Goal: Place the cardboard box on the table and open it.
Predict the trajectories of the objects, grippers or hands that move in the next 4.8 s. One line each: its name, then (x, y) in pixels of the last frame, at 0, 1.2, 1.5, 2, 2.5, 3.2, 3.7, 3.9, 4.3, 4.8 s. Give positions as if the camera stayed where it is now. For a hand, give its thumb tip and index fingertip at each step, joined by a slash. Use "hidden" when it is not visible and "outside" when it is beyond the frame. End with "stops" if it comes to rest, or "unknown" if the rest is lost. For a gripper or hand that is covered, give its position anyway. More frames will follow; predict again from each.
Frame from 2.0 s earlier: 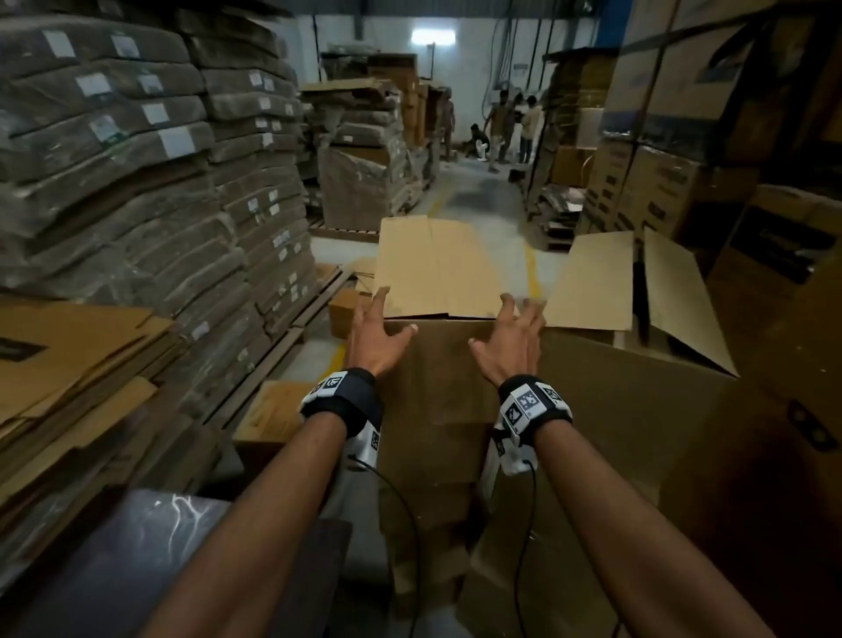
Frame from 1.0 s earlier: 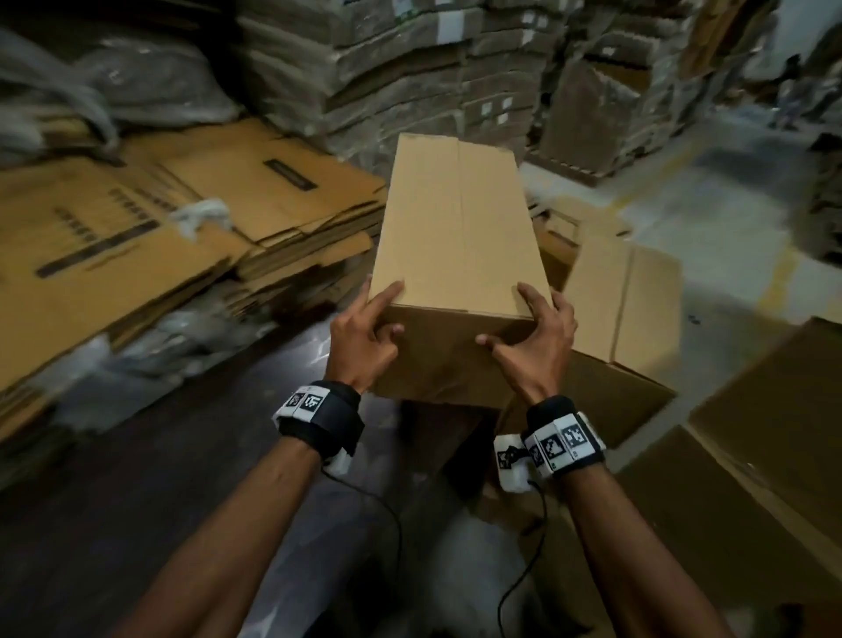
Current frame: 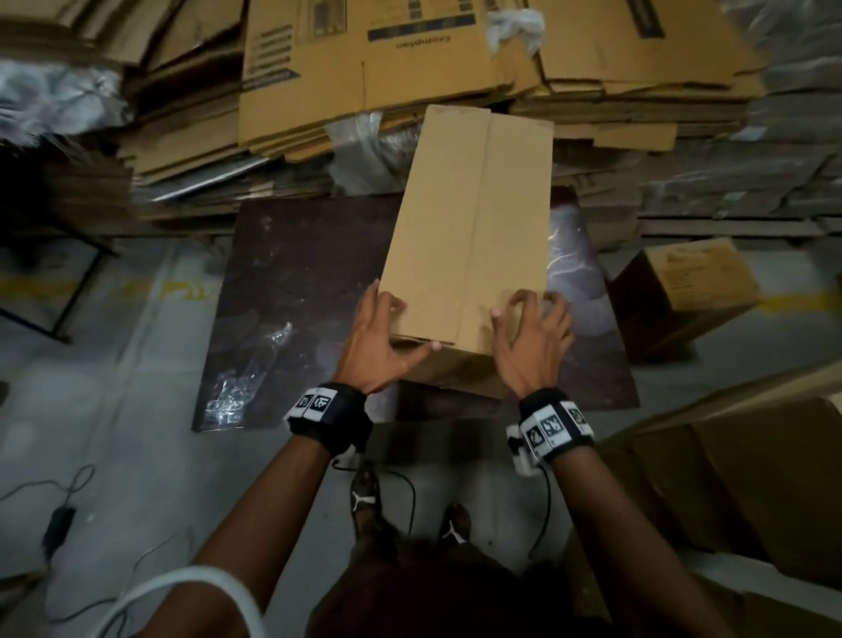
plain brown cardboard box: (470, 250) (463, 264) (460, 261) (462, 262) (431, 266) (426, 268) (423, 262) (419, 263) (430, 262) (415, 241)
left hand: (437, 345)/(406, 308) (450, 339)/(450, 294) (418, 324)/(421, 287) (437, 347)/(451, 309) (343, 329)/(346, 306) (352, 319)/(343, 284) (402, 342)/(346, 287) (375, 335)/(329, 264) (342, 324)/(323, 293) (301, 292)/(298, 262)
right hand: (497, 312)/(513, 304) (477, 312)/(488, 284) (475, 314)/(481, 286) (478, 317)/(470, 277) (478, 334)/(449, 299) (511, 304)/(520, 292) (482, 371)/(491, 302) (454, 367)/(455, 303) (378, 363)/(421, 309) (375, 302)/(381, 299)

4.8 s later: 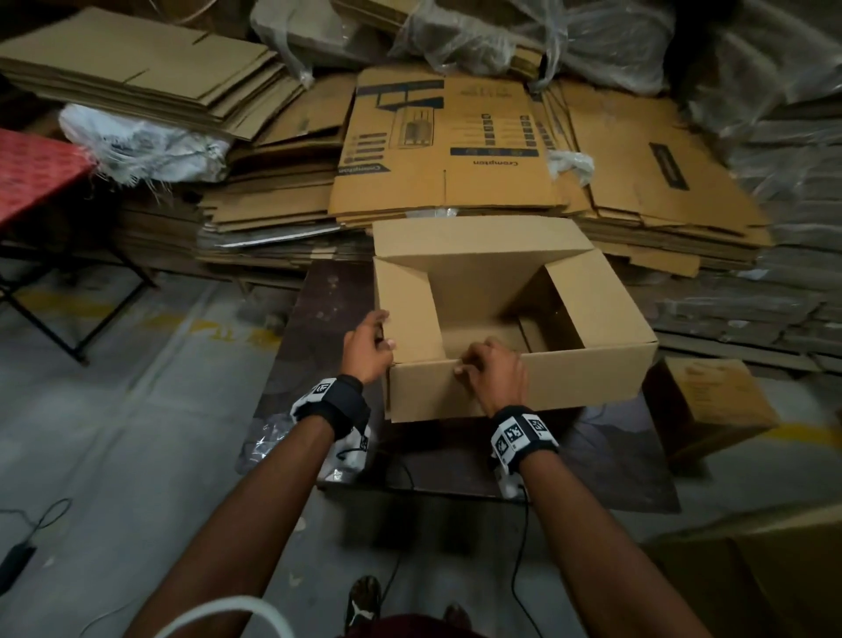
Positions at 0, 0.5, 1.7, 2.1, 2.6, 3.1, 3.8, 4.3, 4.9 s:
plain brown cardboard box: (503, 320) (505, 302) (468, 295) (475, 299) (478, 304) (492, 305) (487, 300) (491, 309) (488, 295)
left hand: (389, 348)/(389, 322) (417, 322)/(428, 308) (367, 308)/(344, 319) (384, 317)/(378, 285) (504, 352)/(495, 326) (504, 349)/(493, 325) (504, 352)/(494, 319) (482, 414)/(491, 336) (441, 352)/(460, 329)
right hand: (459, 368)/(464, 366) (452, 341)/(460, 336) (413, 325)/(425, 323) (436, 320)/(437, 319) (537, 331)/(556, 348) (584, 318)/(603, 321) (578, 348)/(624, 340) (507, 418)/(525, 348) (549, 326)/(553, 294)

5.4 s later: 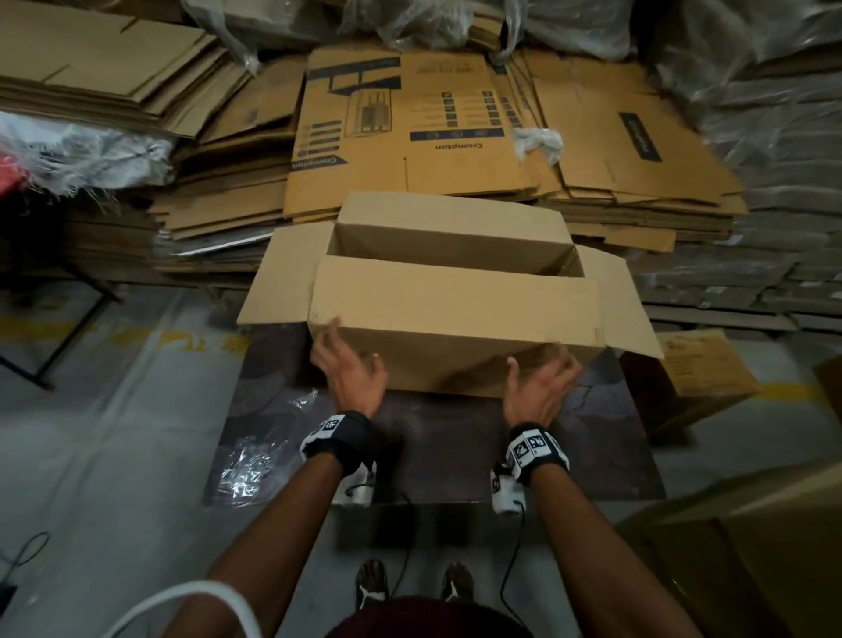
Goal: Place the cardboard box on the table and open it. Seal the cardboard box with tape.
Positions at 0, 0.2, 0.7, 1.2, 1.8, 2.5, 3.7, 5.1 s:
plain brown cardboard box: (451, 300) (455, 299) (450, 316) (443, 340) (444, 345) (453, 303) (464, 345) (453, 320)
strip of clear packing tape: hidden hidden hidden hidden hidden (457, 316) (453, 288) (453, 288)
left hand: (374, 361)/(340, 323) (362, 355)/(302, 347) (369, 351)/(296, 321) (350, 343)/(323, 299) (346, 351)/(284, 338) (346, 311)/(276, 279) (323, 297)/(322, 286) (351, 377)/(353, 364)
right hand: (512, 358)/(555, 347) (529, 365)/(592, 375) (539, 345)/(610, 327) (539, 346)/(556, 301) (544, 349)/(601, 362) (537, 299)/(620, 228) (486, 266)/(489, 264) (392, 345)/(397, 333)

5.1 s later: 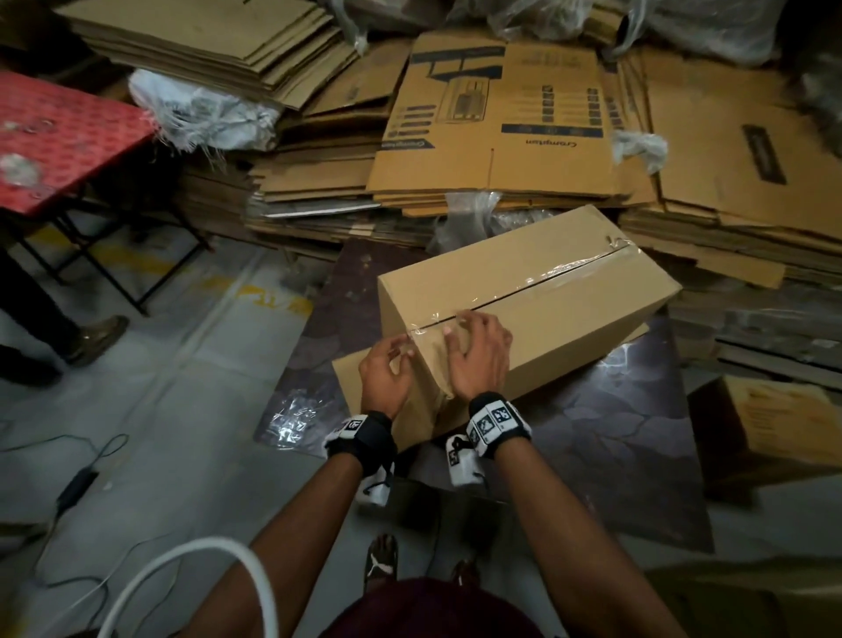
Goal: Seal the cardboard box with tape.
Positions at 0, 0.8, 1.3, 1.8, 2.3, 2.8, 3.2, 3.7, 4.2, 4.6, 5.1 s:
plain brown cardboard box: (516, 316) (520, 311) (521, 310) (521, 309) (520, 305) (522, 307) (522, 315) (518, 322) (518, 329) (515, 333) (497, 336)
strip of clear packing tape: (529, 283) (516, 280) (514, 281) (515, 280) (510, 276) (510, 277) (530, 288) (537, 291) (532, 297) (540, 309) (546, 296)
left hand: (405, 352)/(409, 340) (407, 344)/(406, 342) (395, 344)/(392, 343) (396, 346)/(398, 339) (397, 347)/(399, 350) (394, 324)/(400, 320) (434, 342)/(407, 310) (431, 360)/(405, 306) (460, 376)/(430, 310) (415, 376)/(416, 319) (470, 369)/(457, 297)
right hand: (450, 328)/(457, 318) (449, 326)/(457, 322) (447, 327)/(458, 321) (443, 321)/(452, 321) (442, 318)/(451, 318) (415, 332)/(409, 316) (449, 306)/(441, 311) (459, 311)/(453, 300) (485, 280)/(476, 285) (486, 313)/(491, 276) (507, 269)/(505, 274)

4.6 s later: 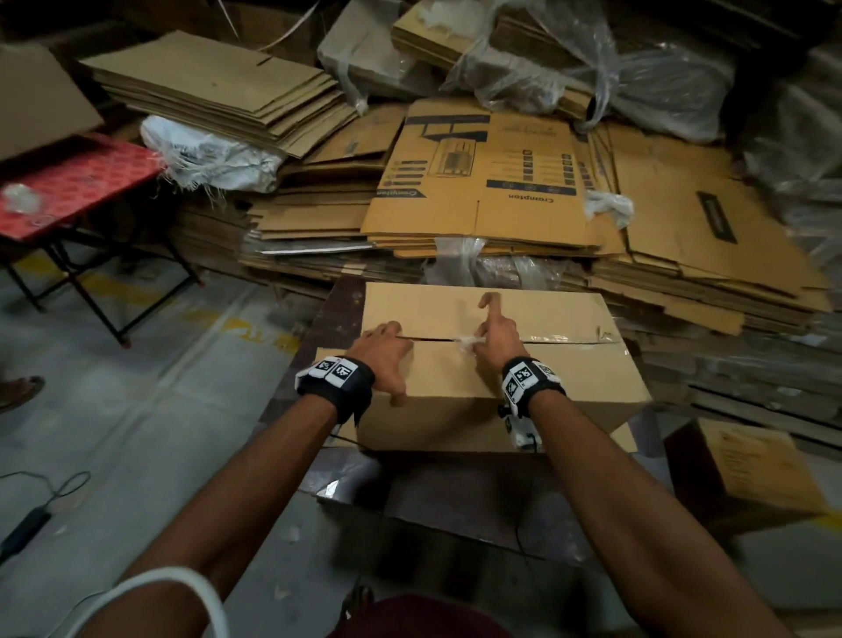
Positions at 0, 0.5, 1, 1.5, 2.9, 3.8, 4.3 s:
plain brown cardboard box: (497, 366) (481, 368) (476, 367) (468, 367) (451, 342) (443, 342) (443, 342)
strip of clear packing tape: (520, 339) (524, 330) (516, 352) (556, 326) (579, 380) (560, 408) (547, 411)
left hand: (402, 405)/(404, 350) (455, 399)/(443, 331) (474, 403)/(462, 340) (476, 407)/(479, 349) (462, 388)/(491, 354) (508, 410)/(498, 377) (512, 417)/(504, 377)
right hand: (470, 346)/(475, 312) (490, 306)/(487, 310) (505, 367)/(502, 341) (546, 322)/(547, 321) (577, 380)/(575, 377) (558, 409)/(564, 407) (555, 407)/(549, 402)

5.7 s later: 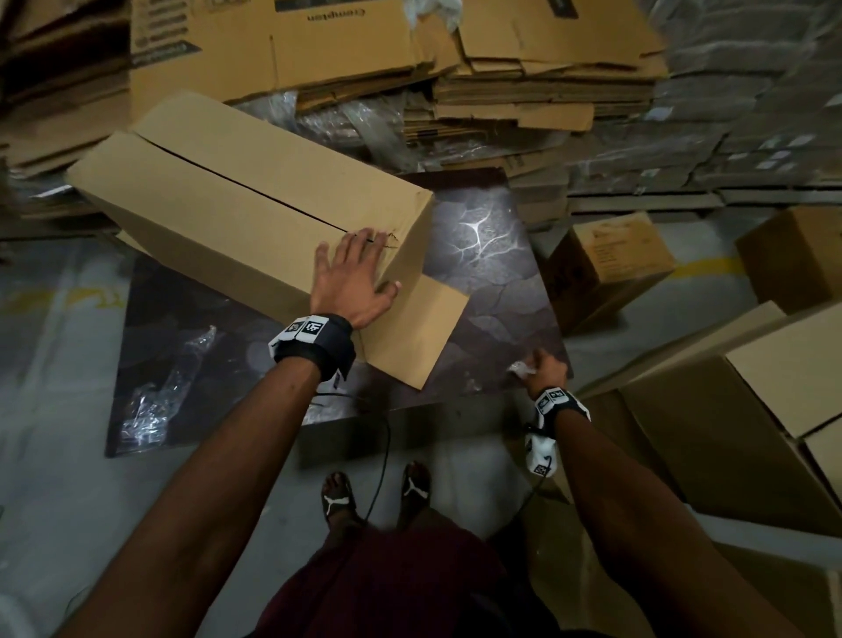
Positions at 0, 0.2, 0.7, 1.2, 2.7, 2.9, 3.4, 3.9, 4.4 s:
plain brown cardboard box: (270, 224) (270, 225) (270, 249) (254, 273) (290, 256) (290, 260) (248, 267) (292, 269) (263, 272)
strip of clear packing tape: (521, 370) (527, 367) (476, 444) hidden hidden hidden hidden hidden hidden
left hand: (397, 281)/(381, 231) (395, 283)/(380, 231) (381, 307)/(381, 252) (288, 357)/(321, 308) (345, 310)/(327, 270) (320, 280)/(309, 253) (174, 345)/(169, 303) (309, 358)/(288, 314) (318, 314)/(303, 292)
right hand: (514, 373)/(527, 367) (526, 378)/(530, 363) (526, 378)/(533, 362) (346, 343)/(368, 284) (372, 277)/(426, 255) (375, 280)/(430, 260) (323, 311)/(364, 270) (381, 303)/(403, 269) (392, 299)/(394, 293)

